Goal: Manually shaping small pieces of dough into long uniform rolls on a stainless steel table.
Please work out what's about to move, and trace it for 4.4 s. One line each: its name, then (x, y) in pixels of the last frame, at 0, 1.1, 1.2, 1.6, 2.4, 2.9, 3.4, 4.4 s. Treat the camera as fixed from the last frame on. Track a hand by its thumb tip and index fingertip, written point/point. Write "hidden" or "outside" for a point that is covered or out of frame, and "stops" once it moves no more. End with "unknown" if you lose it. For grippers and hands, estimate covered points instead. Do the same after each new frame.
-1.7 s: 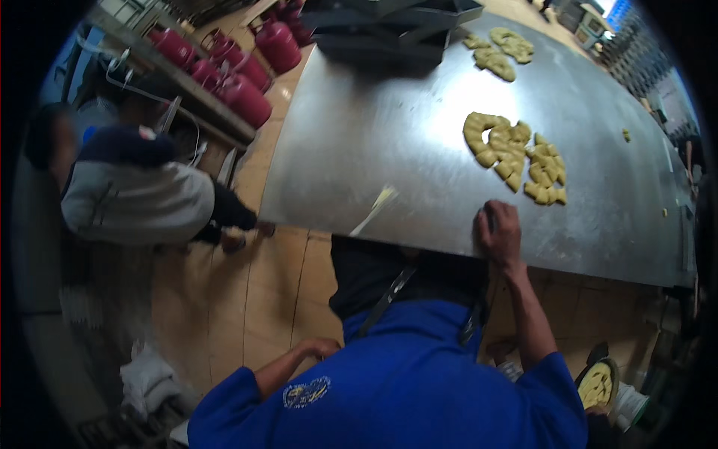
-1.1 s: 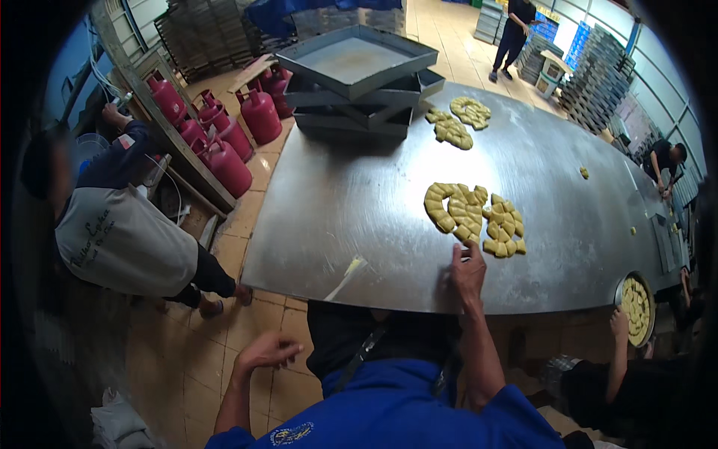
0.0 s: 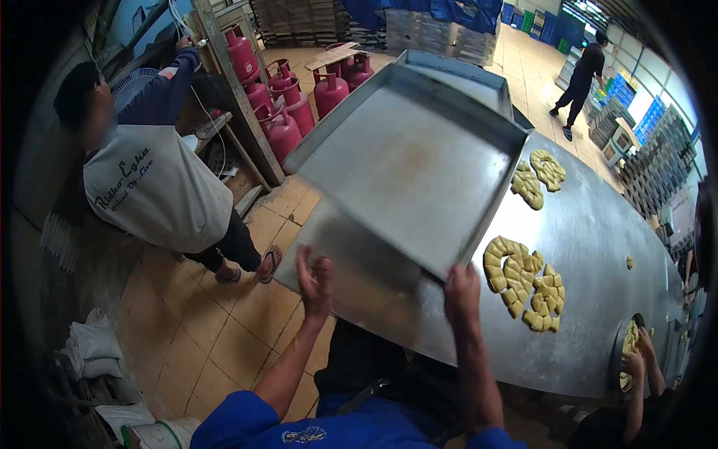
square metal baking tray: (409, 163) (385, 215) stops
yellow dough piece: (516, 310) (516, 310) (517, 307) (511, 348) (482, 371) (495, 364) (494, 354) (495, 356)
left hand: (336, 263)/(322, 246) (401, 316)/(408, 298) (448, 337)/(457, 324) (473, 335)/(479, 319) (468, 366)/(474, 360) (485, 357)/(485, 348) (476, 343)/(473, 330) (488, 351)/(472, 328)
right hand: (445, 271)/(449, 266) (515, 317)/(516, 321) (512, 307)/(513, 314) (503, 354)/(509, 352) (479, 368)/(472, 365) (488, 358)/(490, 356) (496, 353)/(508, 356) (492, 351)/(506, 353)

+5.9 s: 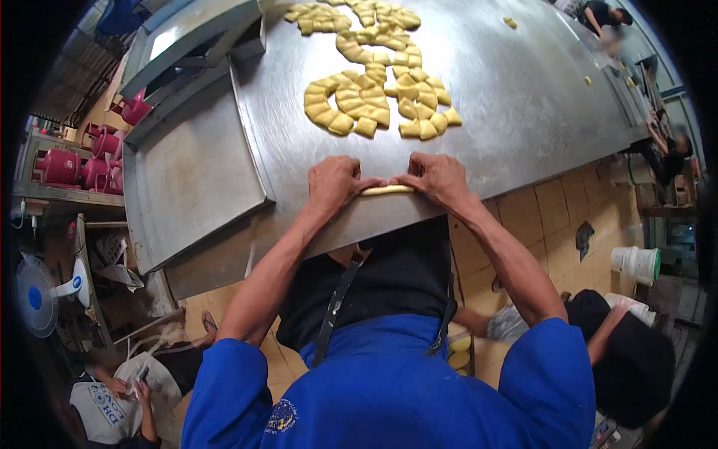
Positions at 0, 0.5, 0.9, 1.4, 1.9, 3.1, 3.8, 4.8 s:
yellow dough piece: (366, 127) (369, 126) (378, 189) (381, 212) (391, 170) (384, 171) (385, 168) (384, 165)
left hand: (384, 185)/(351, 183) (353, 180)/(346, 181) (361, 190)/(364, 181) (377, 204)/(387, 198) (388, 164)/(374, 166) (384, 166)/(353, 167) (383, 163)/(350, 164) (377, 186)/(341, 179)
right hand: (395, 181)/(417, 174) (366, 125)/(380, 132) (385, 195)/(389, 183) (394, 203)/(390, 200) (389, 164)/(399, 159) (394, 167)/(414, 159) (390, 159)/(414, 157) (398, 183)/(425, 177)

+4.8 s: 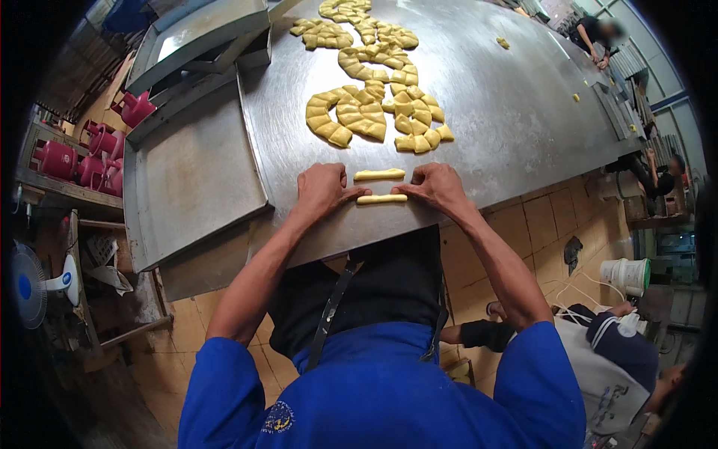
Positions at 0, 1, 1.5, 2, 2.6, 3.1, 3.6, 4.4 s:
yellow dough piece: (379, 175) (383, 179) (386, 190) (379, 191) stops
yellow dough piece: (340, 136) (340, 136) (340, 136) (340, 136) (393, 176) (383, 163) (384, 171) (386, 174)
left hand: (372, 195)/(338, 187) (360, 182)/(365, 170) (365, 206)/(370, 190) (330, 164)/(333, 136) (384, 172)/(387, 164) (384, 156)/(389, 156) (373, 170)/(350, 167) (379, 170)/(353, 167)
right hand: (393, 193)/(419, 188) (408, 181)/(408, 176) (420, 206)/(403, 187) (352, 143)/(365, 141) (394, 182)/(395, 165) (397, 160)/(390, 159) (397, 169)/(419, 166) (393, 171)/(414, 170)

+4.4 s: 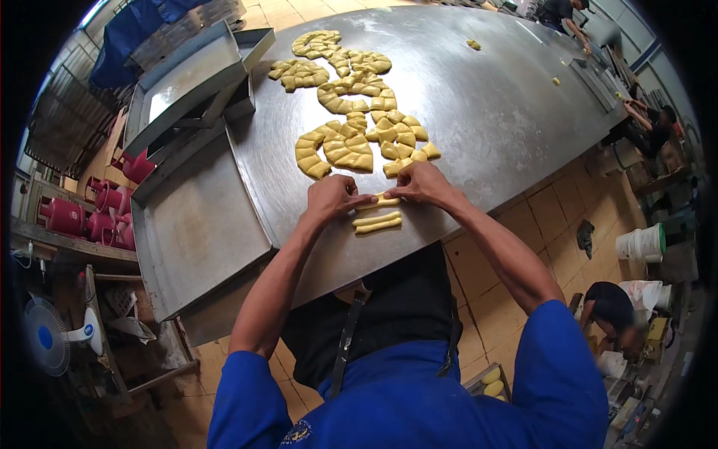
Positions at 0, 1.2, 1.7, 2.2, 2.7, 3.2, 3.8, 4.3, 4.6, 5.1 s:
yellow dough piece: (378, 227) (378, 227) (378, 227) (378, 227) (378, 227) (378, 227) (378, 227) (379, 225) (380, 223) (380, 203)
yellow dough piece: (376, 219) (376, 219) (376, 219) (376, 219) (376, 219) (376, 219) (376, 219) (379, 217) (380, 216) (378, 197)
left hand: (373, 198)/(348, 199) (375, 193)/(347, 196) (373, 189)/(342, 195) (370, 188)/(340, 194) (362, 210)/(351, 198) (358, 199)/(360, 181) (358, 219)/(362, 209) (369, 234)/(364, 210) (369, 231)/(363, 211) (361, 262)/(338, 227)
right hand: (386, 196)/(407, 191) (382, 186)/(395, 185) (379, 184)/(396, 184) (377, 185)/(397, 184) (391, 199)/(397, 189) (395, 195)/(393, 179) (396, 206)/(392, 203) (408, 221)/(394, 197) (392, 221)/(390, 204) (374, 200)/(373, 184)

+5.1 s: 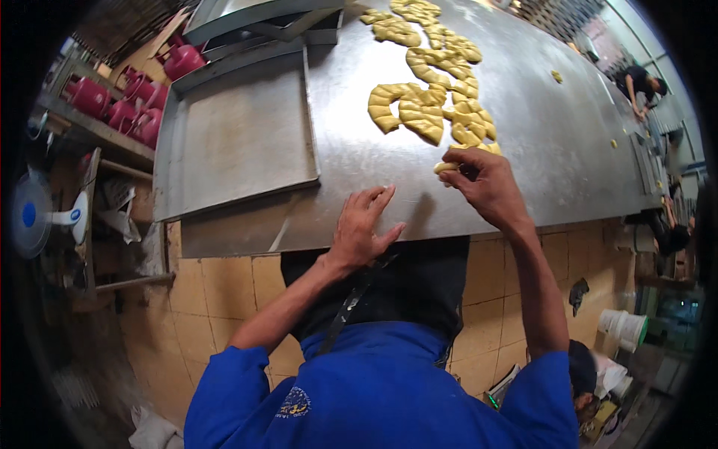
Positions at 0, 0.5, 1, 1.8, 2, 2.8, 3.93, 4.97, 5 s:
yellow dough piece: (448, 177) (369, 211) stops
yellow dough piece: (445, 171) (366, 205) stops
yellow dough piece: (445, 166) (363, 198) stops
yellow dough piece: (387, 123) (387, 123) (387, 123) (424, 202) (431, 205) (434, 205) (442, 206) stops
left hand: (398, 227)/(391, 184) (369, 227)/(348, 191) (362, 231)/(346, 197) (427, 206)/(427, 198) (432, 209)/(434, 206) (428, 200)/(411, 187) (314, 367)/(307, 372) (290, 428)/(287, 429) (291, 428)/(287, 429)
right hand: (441, 172)/(444, 157) (401, 183)/(406, 170) (396, 140)/(402, 147) (429, 217)/(432, 198) (443, 218)/(446, 202) (439, 203)/(459, 198) (468, 368)/(463, 373) outside outside

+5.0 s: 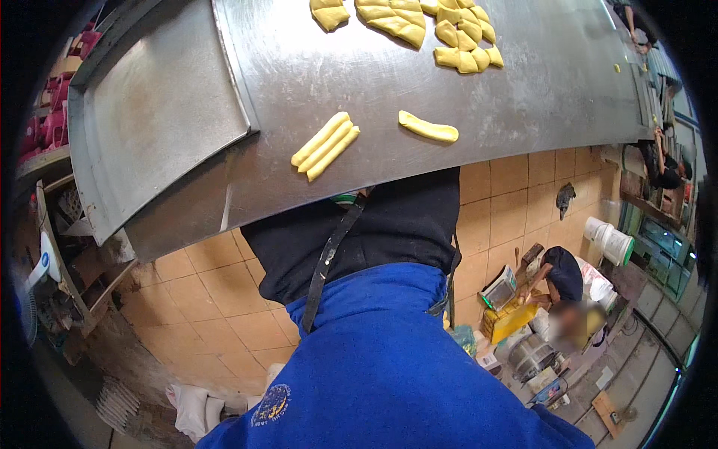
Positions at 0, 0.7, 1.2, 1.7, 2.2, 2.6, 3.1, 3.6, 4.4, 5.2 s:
left hand: (304, 385)/(301, 385) (291, 357)/(289, 357) (250, 324)/(249, 325) (240, 316)/(239, 316) (256, 315)/(252, 313) (269, 336)/(264, 334) (432, 111)/(393, 100) (421, 123)/(379, 105) (421, 117)/(378, 102) (409, 94)/(379, 89)
right hand: (474, 393)/(464, 388) (478, 336)/(462, 335) (440, 229)/(420, 238) (431, 178)/(407, 196) (496, 157)/(493, 163) (447, 119)/(454, 121) (427, 123)/(448, 120) (430, 121)/(448, 120) (429, 114)/(450, 113) (463, 74)/(457, 88)

